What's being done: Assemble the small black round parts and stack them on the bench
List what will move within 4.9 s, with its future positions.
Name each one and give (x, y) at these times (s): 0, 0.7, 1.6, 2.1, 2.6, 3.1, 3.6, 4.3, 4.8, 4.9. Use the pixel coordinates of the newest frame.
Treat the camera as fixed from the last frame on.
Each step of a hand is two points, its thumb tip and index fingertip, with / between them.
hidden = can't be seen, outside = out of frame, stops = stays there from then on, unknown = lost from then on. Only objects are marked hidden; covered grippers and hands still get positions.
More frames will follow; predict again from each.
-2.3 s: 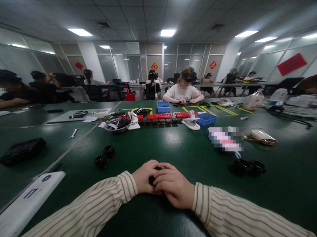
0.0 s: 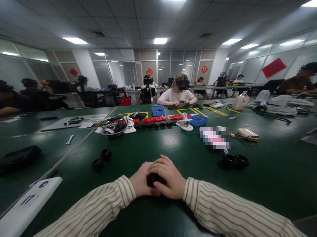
left hand: (159, 195)/(163, 168) (156, 191)/(161, 177) (158, 189)/(157, 174) (156, 197)/(161, 172) (158, 189)/(157, 176) (157, 196)/(163, 173) (160, 192)/(158, 176) (159, 199)/(159, 170) (156, 191)/(159, 177) (156, 192)/(160, 179)

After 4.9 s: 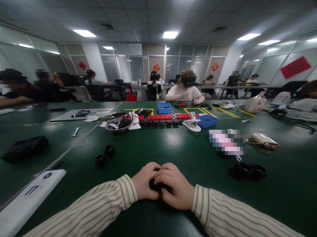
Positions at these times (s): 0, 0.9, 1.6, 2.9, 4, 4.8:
left hand: (159, 196)/(165, 182) (159, 197)/(161, 183) (167, 201)/(164, 176) (161, 202)/(161, 185) (158, 201)/(164, 189) (161, 199)/(166, 182)
right hand: (164, 191)/(155, 187) (161, 191)/(154, 192) (155, 186)/(157, 180) (160, 188)/(154, 190) (164, 197)/(156, 198) (161, 193)/(157, 187)

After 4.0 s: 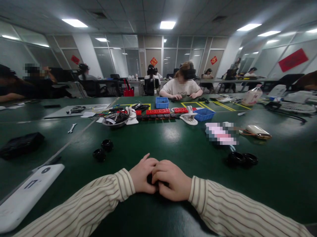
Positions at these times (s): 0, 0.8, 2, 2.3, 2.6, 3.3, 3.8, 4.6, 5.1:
black round part assembly: (155, 180) (158, 178) (155, 176) (159, 182) (160, 172) (159, 176) (157, 181) hidden hidden
left hand: (155, 189)/(161, 178) (158, 188)/(163, 172) (156, 181)/(159, 176) (160, 195)/(165, 173) (164, 182)/(162, 170) (163, 193)/(161, 168) (157, 190)/(168, 174) (158, 178)/(156, 173) unknown
right hand: (160, 185)/(153, 186) (158, 182)/(154, 176) (162, 183)/(154, 183) (164, 177)/(160, 180) (153, 179)/(157, 170) (151, 186)/(155, 170) (163, 186)/(152, 185) unknown

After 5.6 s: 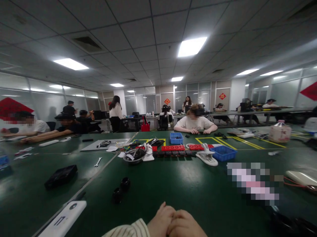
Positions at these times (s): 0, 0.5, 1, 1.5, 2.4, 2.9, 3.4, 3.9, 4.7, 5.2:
black round part assembly: hidden (178, 233) outside (179, 234) (179, 232) outside (178, 235) outside outside outside
left hand: outside/(181, 225) outside/(178, 226) outside/(188, 228) outside/(178, 228) outside/(179, 226) outside/(185, 231) outside/(178, 229) outside/(190, 232) outside outside/(182, 223)
right hand: outside outside/(176, 227) outside outside/(175, 226) (172, 234)/(176, 223) outside outside/(176, 226) outside outside outside/(173, 225)

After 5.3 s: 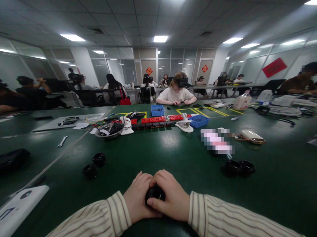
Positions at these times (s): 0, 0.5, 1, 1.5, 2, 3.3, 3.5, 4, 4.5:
black round part assembly: (155, 196) (150, 199) (154, 196) (151, 199) (155, 196) (151, 198) (153, 202) (155, 195) (153, 197)
left hand: (159, 218)/(158, 187) (154, 211)/(164, 190) (158, 208)/(155, 190) (151, 211)/(161, 189) (156, 207)/(157, 188) (154, 211)/(161, 193) (154, 215)/(164, 183) (157, 205)/(156, 192) (154, 210)/(158, 193)
right hand: (148, 203)/(152, 190) (156, 209)/(147, 211) (145, 211)/(151, 191) (155, 210)/(143, 202) (150, 202)/(150, 192) (157, 209)/(145, 204) (155, 213)/(143, 202) (148, 202)/(153, 193) (156, 204)/(152, 197)

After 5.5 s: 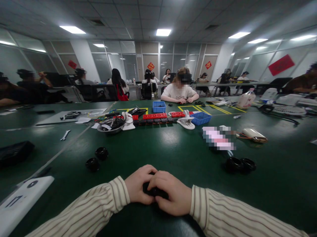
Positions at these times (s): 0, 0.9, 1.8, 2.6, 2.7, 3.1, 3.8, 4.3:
left hand: (152, 202)/(159, 187) (152, 203)/(159, 188) (154, 208)/(161, 192) (159, 207)/(160, 186) (157, 204)/(160, 187) (157, 209)/(166, 177) (154, 203)/(158, 189) (161, 210)/(161, 176)
right hand: (158, 201)/(149, 194) (161, 199)/(151, 195) (160, 197)/(152, 196) (153, 194)/(154, 186) (156, 192)/(154, 188) (154, 205)/(147, 199) (152, 196)/(150, 191) (149, 200)/(152, 182)

